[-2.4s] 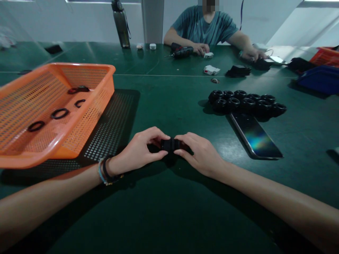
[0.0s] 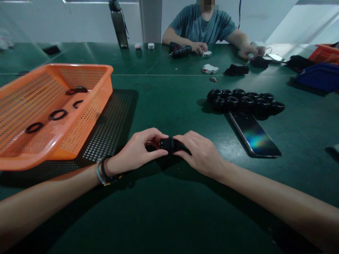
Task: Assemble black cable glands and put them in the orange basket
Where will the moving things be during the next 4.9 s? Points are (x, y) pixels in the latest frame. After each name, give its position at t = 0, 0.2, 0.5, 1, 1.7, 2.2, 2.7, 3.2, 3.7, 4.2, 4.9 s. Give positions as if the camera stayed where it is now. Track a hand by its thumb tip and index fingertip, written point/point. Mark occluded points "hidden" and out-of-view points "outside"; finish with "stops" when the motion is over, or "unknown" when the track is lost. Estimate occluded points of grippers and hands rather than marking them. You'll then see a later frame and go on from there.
right hand: (174, 150)/(173, 143) (172, 150)/(172, 144) (173, 150)/(172, 145) (172, 153)/(173, 146) (172, 153)/(173, 146) (172, 154)/(170, 143) (172, 152)/(170, 143) (171, 153)/(168, 149) (172, 153)/(171, 141) (172, 152)/(170, 144) (172, 151)/(168, 148)

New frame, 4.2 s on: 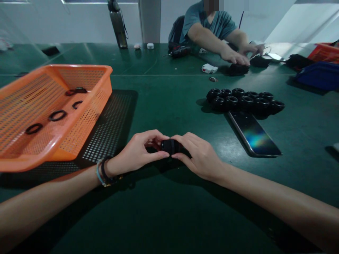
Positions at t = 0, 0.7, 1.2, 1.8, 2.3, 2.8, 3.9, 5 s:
right hand: (172, 152)/(170, 144) (172, 151)/(167, 148) (171, 151)/(168, 144) (172, 152)/(169, 144) (172, 150)/(169, 148) (172, 148)/(168, 145) (172, 154)/(168, 142) (173, 152)/(167, 151)

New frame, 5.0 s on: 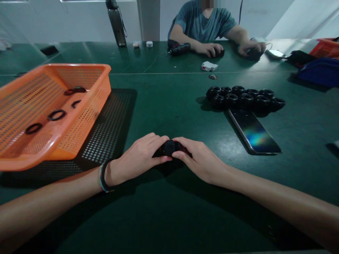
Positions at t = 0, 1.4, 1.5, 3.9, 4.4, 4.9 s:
black cable gland with cap nut: (170, 147) (298, 96) (311, 91) (281, 98) stops
black domed cap nut: hidden hidden hidden hidden (76, 100) (165, 142)
black threaded gland body: hidden hidden hidden hidden (80, 101) (172, 142)
left hand: (171, 157)/(168, 146) (166, 151)/(172, 147) (165, 152)/(173, 146) (84, 99)/(74, 106) (83, 101)/(76, 101) (173, 151)/(164, 141)

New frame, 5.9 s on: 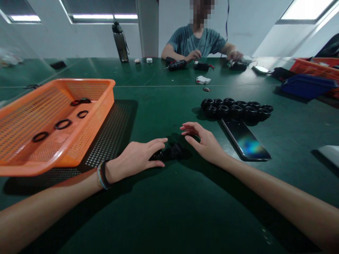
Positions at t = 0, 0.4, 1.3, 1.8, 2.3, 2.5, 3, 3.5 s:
black domed cap nut: (166, 153) (161, 148) (158, 147) (158, 146) (163, 148) stops
left hand: (163, 163)/(164, 147) (161, 157)/(165, 137) (156, 154)/(158, 144) (157, 151)/(162, 142) (161, 154)/(165, 143) (163, 155)/(165, 143) stops
right hand: (185, 137)/(181, 127) (187, 148)/(175, 137) (180, 154)/(173, 146) (181, 149)/(178, 142) (177, 152)/(174, 144) (175, 152)/(174, 145) stops

